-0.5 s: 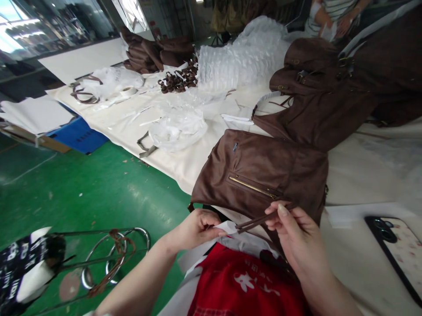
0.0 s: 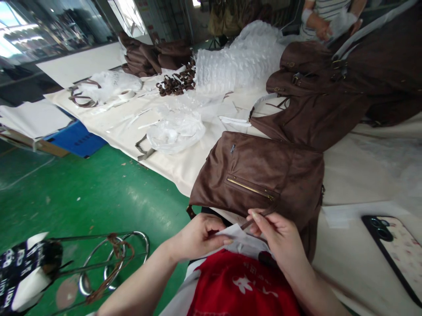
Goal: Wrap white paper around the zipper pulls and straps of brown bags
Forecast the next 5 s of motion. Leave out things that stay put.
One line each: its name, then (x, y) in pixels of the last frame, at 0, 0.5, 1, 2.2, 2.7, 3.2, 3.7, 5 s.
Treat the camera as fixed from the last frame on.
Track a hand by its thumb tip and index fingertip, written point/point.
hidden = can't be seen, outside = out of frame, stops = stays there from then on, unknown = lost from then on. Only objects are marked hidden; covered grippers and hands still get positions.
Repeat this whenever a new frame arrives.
long white paper strip: (221, 241) (226, 238) (222, 241) (230, 241) (237, 232) (236, 236) (242, 229) (244, 227)
left hand: (233, 241)/(221, 247) (238, 232)/(219, 239) (244, 219)/(224, 228) (250, 218)/(241, 228) (254, 220)/(254, 224) (259, 212)/(251, 223) (264, 205)/(259, 215) (268, 202)/(262, 212)
right hand: (252, 217)/(248, 216) (260, 209)/(253, 217) (277, 214)/(270, 199) (283, 212)/(276, 200) (280, 211)/(273, 196) (275, 208)/(269, 194) (282, 209)/(275, 198) (279, 211)/(272, 201)

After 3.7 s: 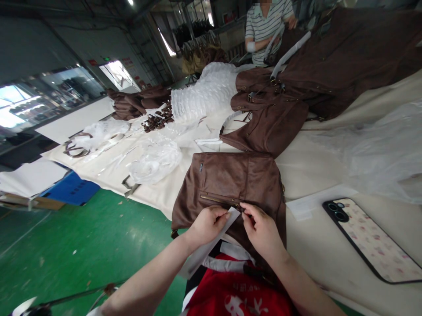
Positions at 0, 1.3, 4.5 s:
long white paper strip: (211, 243) (214, 240) (226, 216)
left hand: (230, 215)/(228, 226) (232, 210)/(231, 222) (225, 222)/(224, 217)
right hand: (247, 215)/(240, 205) (245, 217)/(238, 209) (232, 207)/(236, 223)

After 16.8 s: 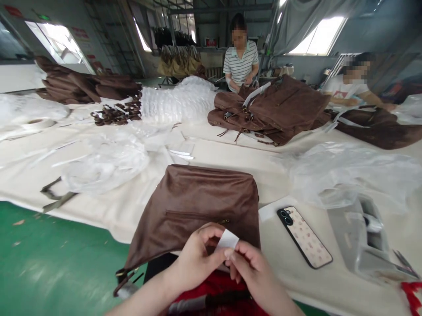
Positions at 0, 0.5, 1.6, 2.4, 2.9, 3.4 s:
small white paper piece: (228, 241) (204, 231) (211, 231) (210, 227) stops
left hand: (230, 249)/(229, 245) (207, 226)/(204, 233) (209, 229)/(208, 237) (212, 227)/(214, 234) (208, 231)/(213, 230) (208, 232)/(215, 226)
right hand: (230, 252)/(227, 265) (225, 230)/(221, 223) (221, 232)/(218, 234) (221, 234)/(219, 242) (213, 230)/(213, 238) (217, 224)/(212, 231)

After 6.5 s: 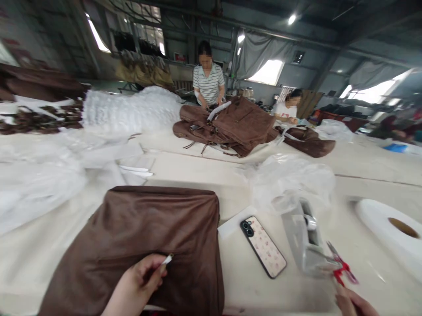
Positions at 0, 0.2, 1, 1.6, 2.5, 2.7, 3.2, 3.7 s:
small white paper piece: (167, 261) (164, 262) (162, 267) (165, 270) (162, 275) (158, 279) (162, 272) (171, 269)
left hand: (165, 267)/(165, 269) (162, 268)/(166, 272) (157, 275)/(165, 265) (159, 280)/(167, 273) (160, 283)/(164, 279) (157, 284)/(166, 268) (151, 295)/(166, 279) (168, 257)/(171, 256)
right hand: (329, 284)/(333, 287) (266, 262)/(265, 262) (165, 268)/(168, 276) (162, 270)/(165, 281) (167, 272)/(173, 289) (165, 272)/(172, 290) (169, 268)/(166, 284) (171, 281)/(170, 281)

